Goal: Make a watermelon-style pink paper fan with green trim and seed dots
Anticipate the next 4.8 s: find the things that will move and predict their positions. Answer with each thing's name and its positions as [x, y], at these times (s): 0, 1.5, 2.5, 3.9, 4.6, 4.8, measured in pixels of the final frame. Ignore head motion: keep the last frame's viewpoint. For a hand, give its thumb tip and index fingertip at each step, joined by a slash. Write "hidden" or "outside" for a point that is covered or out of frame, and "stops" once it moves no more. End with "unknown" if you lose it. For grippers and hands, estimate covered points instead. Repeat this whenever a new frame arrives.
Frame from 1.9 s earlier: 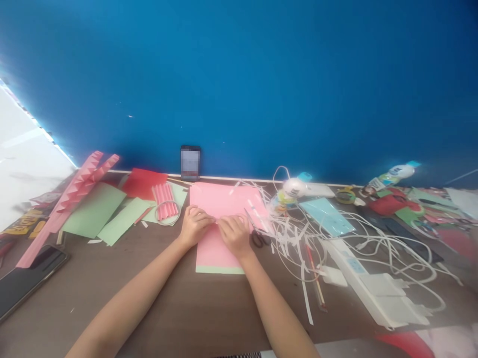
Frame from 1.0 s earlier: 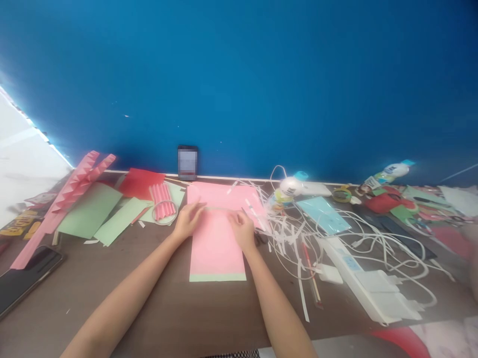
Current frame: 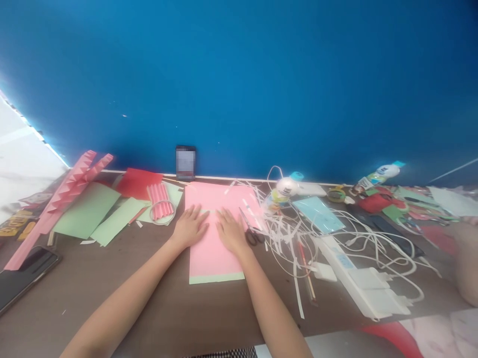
pink paper sheet with green trim: [215, 246] [203, 261] [206, 243] [215, 254] stops
left hand: [208, 223]/[210, 210] [203, 211]/[203, 219] [194, 201]/[199, 203] [212, 228]/[215, 214] [210, 227]/[205, 209] [207, 226]/[201, 209]
right hand: [220, 221]/[217, 210] [222, 221]/[222, 226] [232, 212]/[232, 210] [217, 224]/[214, 213] [221, 220]/[225, 207] [222, 220]/[224, 207]

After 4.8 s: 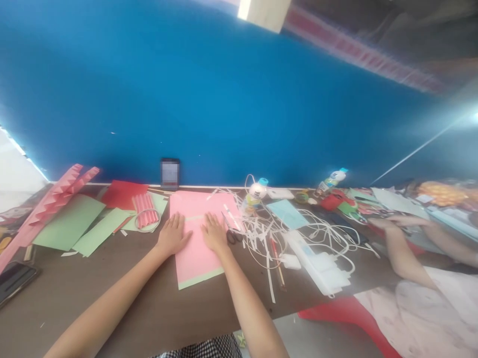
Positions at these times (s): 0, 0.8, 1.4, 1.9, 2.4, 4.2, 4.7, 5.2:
left hand: [190, 229]/[184, 214] [178, 232]/[177, 220] [176, 213]/[176, 211] [179, 214]/[181, 216] [105, 218]/[106, 207] [23, 207]/[16, 210] [26, 214]/[23, 214] unknown

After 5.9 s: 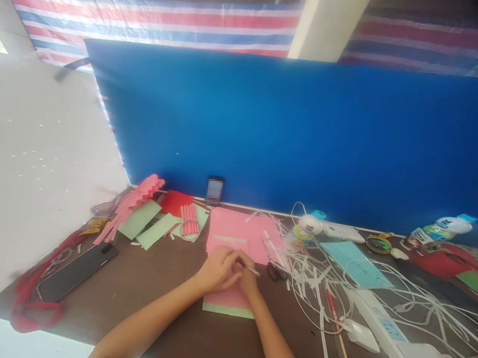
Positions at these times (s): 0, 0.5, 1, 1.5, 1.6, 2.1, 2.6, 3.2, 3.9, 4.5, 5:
pink paper sheet with green trim: [229, 293] [229, 293] [229, 293] [234, 270] [237, 267] [237, 260] stops
pen: [249, 267] [250, 263] [239, 257] [243, 258] [248, 248] [238, 231] stops
left hand: [240, 274]/[243, 258] [242, 272]/[235, 264] [185, 229]/[188, 226] [219, 258]/[225, 243] [223, 256]/[226, 241] stops
right hand: [230, 256]/[228, 257] [231, 262]/[241, 274] [242, 251]/[245, 260] [239, 248]/[242, 256] [242, 236]/[241, 243] [227, 222]/[228, 230] [221, 225]/[228, 234] [220, 225]/[227, 233] [220, 225]/[226, 234] stops

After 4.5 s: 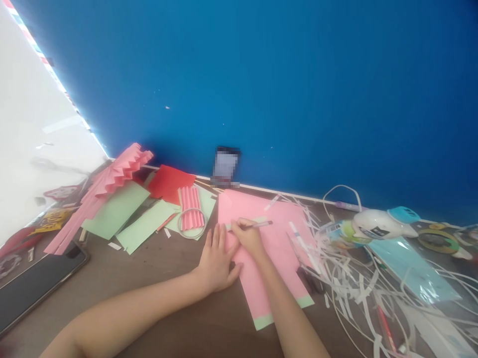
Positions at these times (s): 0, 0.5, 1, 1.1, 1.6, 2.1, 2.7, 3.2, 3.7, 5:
pen: [252, 226] [256, 225] [255, 224] [255, 224] [254, 224] [254, 224] [255, 224] [265, 225] [254, 227] [258, 227]
right hand: [233, 219]/[242, 231] [238, 218]/[246, 231] [238, 218]/[244, 231] [238, 218]/[244, 231] [238, 218]/[244, 231] [238, 218]/[244, 230] [238, 218]/[243, 231] [244, 217]/[250, 231] [235, 220]/[242, 233] [238, 218]/[243, 232]

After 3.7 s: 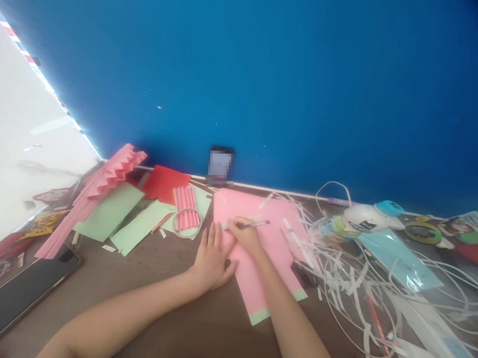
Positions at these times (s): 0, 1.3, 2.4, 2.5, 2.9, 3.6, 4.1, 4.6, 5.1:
pen: [248, 225] [252, 224] [253, 222] [253, 222] [253, 222] [258, 221] stops
right hand: [230, 218]/[237, 231] [233, 216]/[238, 229] [236, 216]/[243, 229] [236, 216]/[243, 229] [236, 216]/[244, 229] [241, 215]/[246, 227] stops

